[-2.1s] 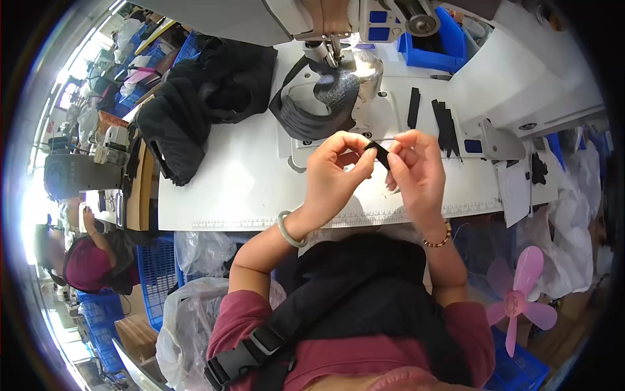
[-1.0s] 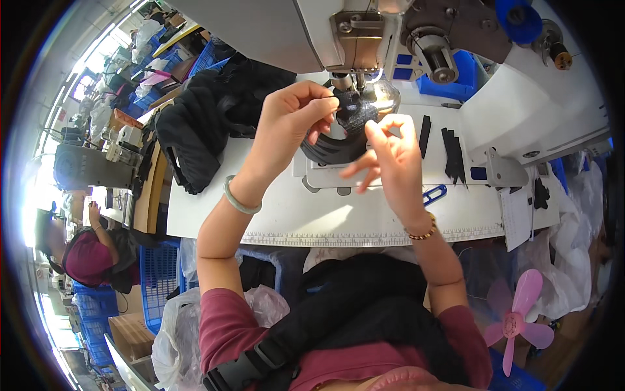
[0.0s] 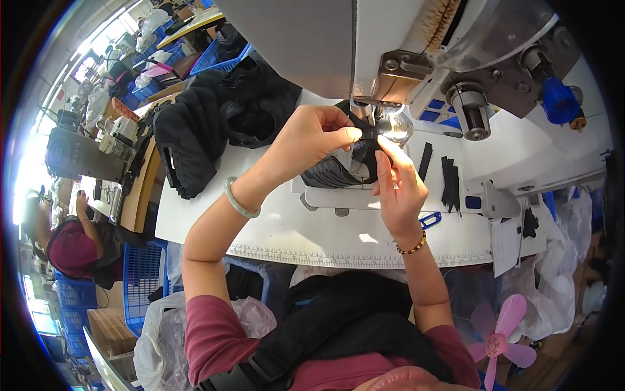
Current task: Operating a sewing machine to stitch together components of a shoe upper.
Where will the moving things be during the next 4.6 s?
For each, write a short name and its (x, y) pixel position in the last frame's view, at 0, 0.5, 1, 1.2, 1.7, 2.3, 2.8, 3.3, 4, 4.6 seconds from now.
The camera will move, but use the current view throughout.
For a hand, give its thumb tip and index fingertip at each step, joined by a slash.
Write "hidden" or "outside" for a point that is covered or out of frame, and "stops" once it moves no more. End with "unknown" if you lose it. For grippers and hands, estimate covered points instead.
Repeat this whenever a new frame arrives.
black shoe upper: (342, 164) (342, 161) (345, 161) (347, 164) (347, 164) (344, 158) (341, 163) (264, 202) (236, 208) (252, 217)
short black webbing strip: (368, 134) (369, 134) (369, 135) (372, 135) (368, 133) (362, 131) (361, 129) (328, 157) (278, 204) (290, 213)
left hand: (355, 133)/(350, 139) (359, 133)/(352, 138) (356, 136)/(348, 142) (362, 135)/(360, 141) (358, 127)/(359, 130) (352, 115)/(353, 117) (354, 109)/(353, 115) (267, 198)/(282, 173) (262, 181)/(261, 154) (274, 196)/(271, 173)
right hand: (377, 161)/(380, 143) (376, 164)/(380, 145) (376, 165)/(378, 146) (375, 166)/(378, 146) (373, 167)/(377, 145) (373, 152)/(384, 138) (374, 151)/(393, 149) (311, 194)/(309, 152) (298, 214)/(285, 209) (311, 228)/(296, 225)

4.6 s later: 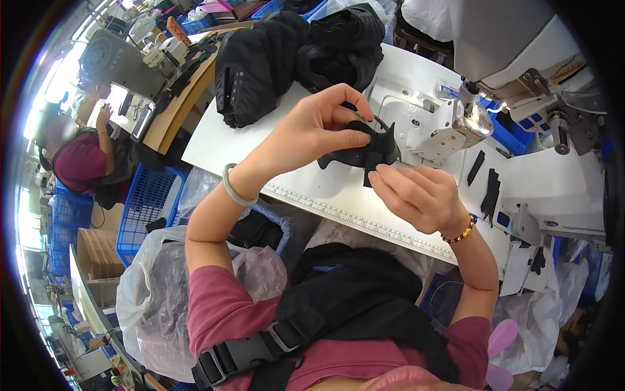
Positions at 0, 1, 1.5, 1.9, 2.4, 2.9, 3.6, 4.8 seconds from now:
black shoe upper: (361, 148) (219, 121) (236, 99) stops
black shoe upper: hidden hidden hidden (368, 16) (371, 23) (374, 20) (379, 126) (438, 134)
left hand: (360, 141)/(365, 118) (199, 99)/(203, 98) (225, 43)/(219, 35) (373, 30)/(349, 15) (370, 30)/(354, 16) (360, 21)/(360, 14) (339, 95)/(360, 109) (444, 93)/(436, 109)
right hand: (385, 185)/(378, 176) (227, 163)/(226, 154) (238, 151)/(239, 135) (251, 180)/(245, 168) (356, 200)/(347, 188) (369, 181)/(362, 170) (369, 185)/(362, 175) (455, 141)/(450, 137)

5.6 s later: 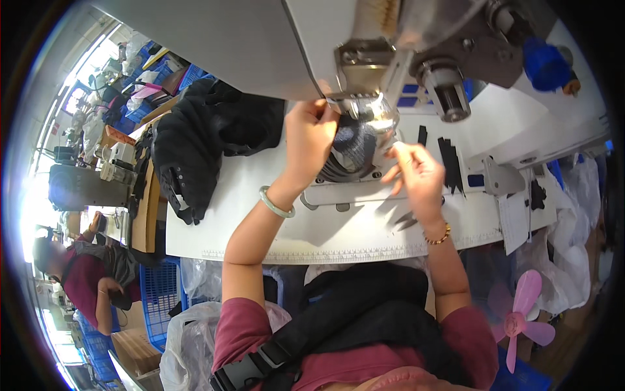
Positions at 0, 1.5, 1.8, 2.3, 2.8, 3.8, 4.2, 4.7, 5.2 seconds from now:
black shoe upper: (350, 152) (325, 154) stops
short black webbing strip: hidden (400, 217) (403, 206) (392, 196) (358, 191) (354, 196) (354, 196) (366, 195) (377, 198)
left hand: (329, 102)/(333, 104) (384, 219)/(394, 209) (390, 210)/(392, 202) (386, 201)/(381, 194) (348, 189)/(353, 178) (347, 195)/(348, 184) (346, 194)/(346, 187) (355, 197)/(351, 194) (361, 203)/(359, 204)
right hand: (398, 150)/(392, 149) (404, 215)/(409, 202) (407, 201)/(405, 195) (400, 194)/(395, 188) (365, 195)/(363, 187) (359, 196)/(361, 191) (356, 196)/(364, 188) (370, 207)/(368, 184) (379, 198)/(374, 186)

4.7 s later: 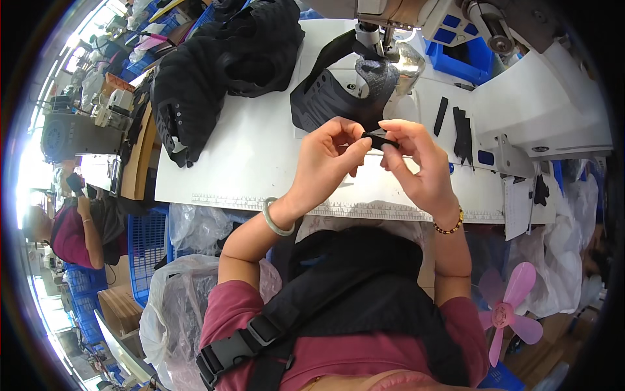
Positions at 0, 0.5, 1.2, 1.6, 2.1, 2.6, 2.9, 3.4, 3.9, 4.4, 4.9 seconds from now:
black shoe upper: (339, 96) (339, 96) (339, 96) (339, 96) (339, 96) (339, 96) (339, 96) (339, 96) (341, 111) (347, 109) (346, 105)
short black webbing strip: (380, 142) (391, 146) (381, 152) (382, 155) (386, 157) (385, 158) (386, 161) (378, 158) (367, 71) (376, 71) (379, 72)
left hand: (368, 142)/(363, 140) (375, 148)/(371, 150) (361, 156)/(360, 162) (363, 159)/(360, 159) (365, 163)/(361, 166) (364, 163)/(359, 166) (368, 166)/(362, 171) (363, 156)/(361, 156) (351, 56)/(351, 67) (362, 64)/(361, 75) (362, 61)/(360, 72)
right hand: (383, 155)/(384, 130) (392, 148)/(389, 133) (382, 155)/(377, 138) (378, 157)/(374, 142) (383, 160)/(382, 144) (380, 162)/(379, 146) (379, 164)/(380, 150) (369, 166)/(373, 143) (389, 79)/(394, 87) (383, 96)/(398, 97) (380, 100)/(396, 82)

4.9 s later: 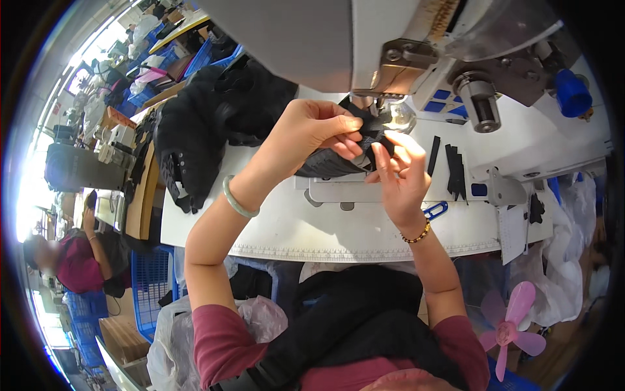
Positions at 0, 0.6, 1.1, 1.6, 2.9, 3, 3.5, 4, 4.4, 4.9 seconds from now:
black shoe upper: (342, 160) (350, 135) (350, 135) (350, 135) (344, 167) (344, 166) (347, 162) (349, 160) (348, 162) (347, 165)
short black webbing strip: (372, 127) (366, 168) (367, 173) (368, 173) (370, 125) stops
left hand: (356, 119)/(354, 128) (353, 172)/(355, 161) (341, 173)/(356, 169) (348, 170)/(349, 176) (357, 119)/(356, 131) (356, 119)/(355, 133) (358, 120)/(355, 132) (364, 120)/(361, 127) stops
right hand: (374, 153)/(389, 135) (394, 162)/(378, 160) (384, 180)/(394, 164) (372, 197)/(378, 156) (383, 150)/(390, 139) (379, 154)/(383, 131) (378, 154)/(380, 131) (378, 155)/(379, 131) (379, 157)/(380, 135) (372, 156)/(380, 137)

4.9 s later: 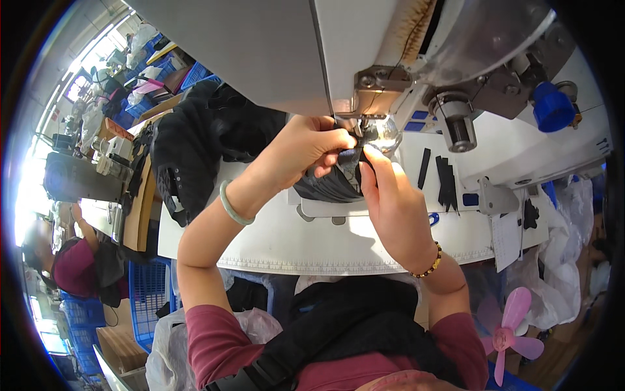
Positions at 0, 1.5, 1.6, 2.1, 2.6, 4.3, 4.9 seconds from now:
black shoe upper: (335, 182) (285, 213) (269, 221) (256, 212) (266, 217) (176, 191) (167, 193)
short black webbing strip: (358, 143) hidden hidden (279, 196) (287, 225) hidden hidden
left hand: (351, 137)/(351, 141) (280, 214)/(293, 184) (268, 217)/(278, 187) (260, 196)/(261, 171) (266, 203)/(257, 186) (160, 170)/(160, 165) (272, 81)/(260, 73)
right hand: (359, 173)/(367, 154) (320, 207)/(306, 166) (310, 212)/(283, 170) (290, 201)/(278, 189) (304, 232)/(295, 227) (199, 236)/(188, 219) (278, 249)/(266, 239)

